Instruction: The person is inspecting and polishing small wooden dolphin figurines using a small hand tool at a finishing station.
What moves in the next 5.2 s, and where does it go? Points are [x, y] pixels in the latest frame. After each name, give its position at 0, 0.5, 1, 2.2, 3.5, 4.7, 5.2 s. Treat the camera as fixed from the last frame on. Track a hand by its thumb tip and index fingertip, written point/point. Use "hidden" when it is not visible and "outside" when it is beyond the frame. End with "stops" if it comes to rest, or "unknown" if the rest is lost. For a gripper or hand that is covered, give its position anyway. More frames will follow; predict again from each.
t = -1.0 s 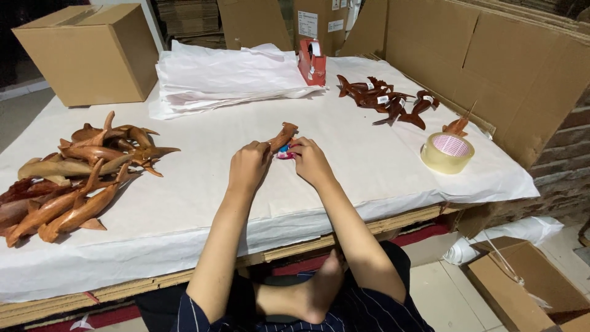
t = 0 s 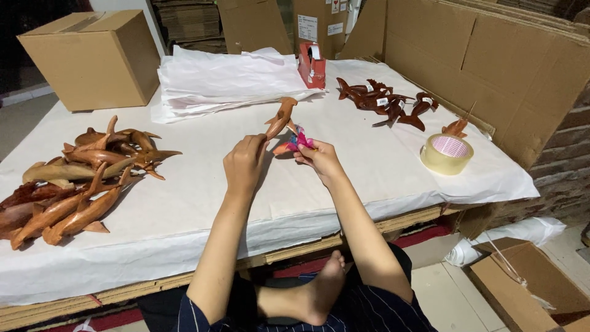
light brown wooden shark figurine: [278, 121] [300, 127] [295, 136] [289, 136] [288, 130] [288, 131] [291, 137]
small multicolored polishing cloth: [293, 144] [304, 146] [298, 157] [299, 146] [308, 140] [305, 141] [312, 130]
left hand: [267, 140]/[264, 139] [279, 144]/[278, 140] [287, 153]/[284, 138] [276, 151]/[270, 138] [273, 147]/[269, 134] [269, 140]/[270, 132] [275, 150]/[275, 135]
right hand: [299, 145]/[297, 143] [315, 131]/[310, 138] [302, 136]/[299, 135] [299, 138]/[296, 142] [321, 128]/[312, 127] [325, 121]/[305, 122] [315, 131]/[318, 120]

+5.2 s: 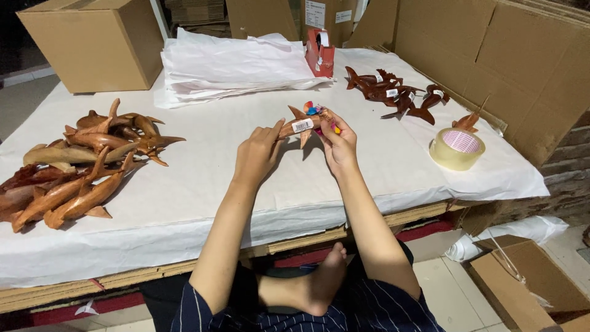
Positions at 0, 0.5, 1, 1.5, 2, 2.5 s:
small multicolored polishing cloth: [320, 120] [322, 136] [323, 126] [310, 134] [306, 141] [302, 142]
right hand: [323, 121]/[327, 110] [325, 116]/[319, 123] [329, 116]/[325, 114] [312, 123]/[304, 126] [310, 122]/[304, 131] [310, 124]/[308, 135]

